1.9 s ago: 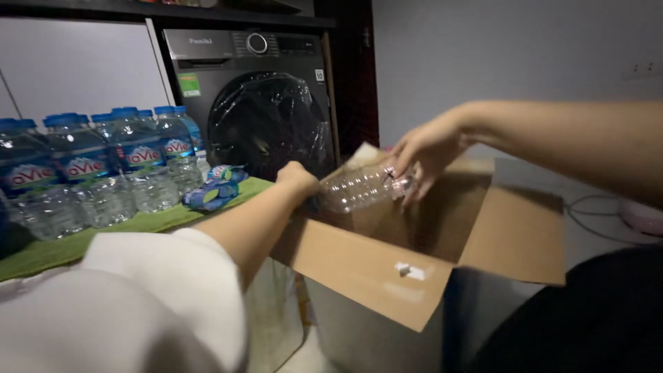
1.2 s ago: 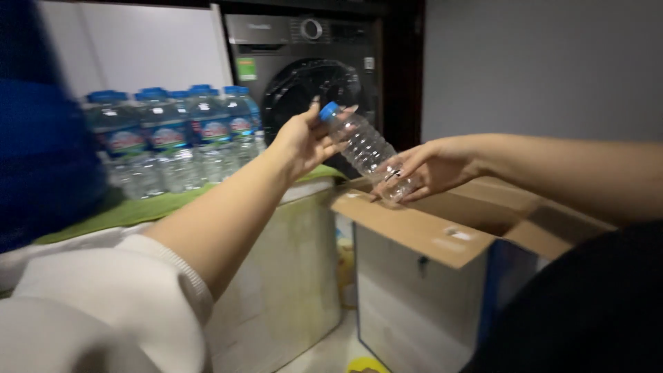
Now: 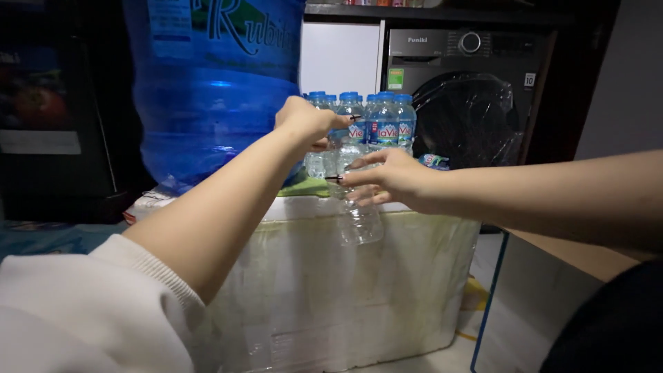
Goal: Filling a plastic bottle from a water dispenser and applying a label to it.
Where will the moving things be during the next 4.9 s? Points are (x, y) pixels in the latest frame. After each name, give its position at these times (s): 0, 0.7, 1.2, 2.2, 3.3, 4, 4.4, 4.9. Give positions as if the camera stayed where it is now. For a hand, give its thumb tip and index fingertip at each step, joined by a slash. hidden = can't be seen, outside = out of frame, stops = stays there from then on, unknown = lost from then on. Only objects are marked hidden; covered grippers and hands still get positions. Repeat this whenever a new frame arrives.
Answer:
clear unlabeled plastic bottle: (357, 195) (359, 204) (367, 218) (279, 255) (226, 251) (238, 249) stops
blue bottle cap: hidden (339, 149) (331, 179) (321, 185) stops
left hand: (352, 118)/(322, 123) (351, 134)/(325, 124) (333, 182)/(327, 179) (239, 133)/(234, 123) (239, 150)/(239, 147) (247, 148)/(237, 149) (239, 148)/(228, 151) (238, 145)/(227, 149)
right hand: (340, 181)/(350, 169) (344, 191)/(351, 188) (363, 207)/(372, 204) (268, 252)/(281, 226) (217, 239)/(231, 232) (225, 233)/(235, 231) (226, 234)/(237, 232) (221, 236)/(240, 227)

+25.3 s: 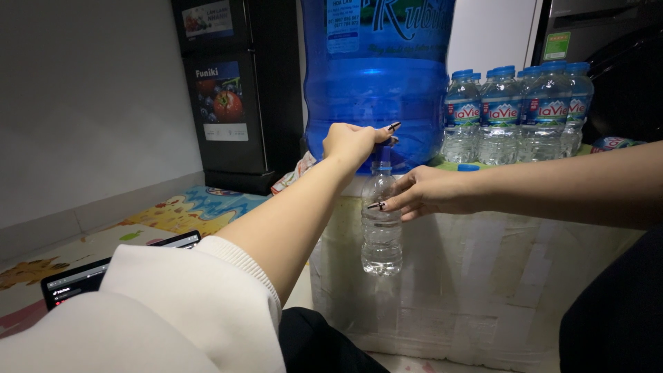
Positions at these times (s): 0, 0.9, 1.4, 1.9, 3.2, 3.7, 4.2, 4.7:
right hand: (373, 212)/(381, 208) (372, 212)/(381, 207) (371, 214)/(381, 207) (372, 215)/(382, 207) (373, 214)/(382, 207) (370, 215)/(382, 203) (374, 215)/(384, 200) (372, 213)/(389, 192)

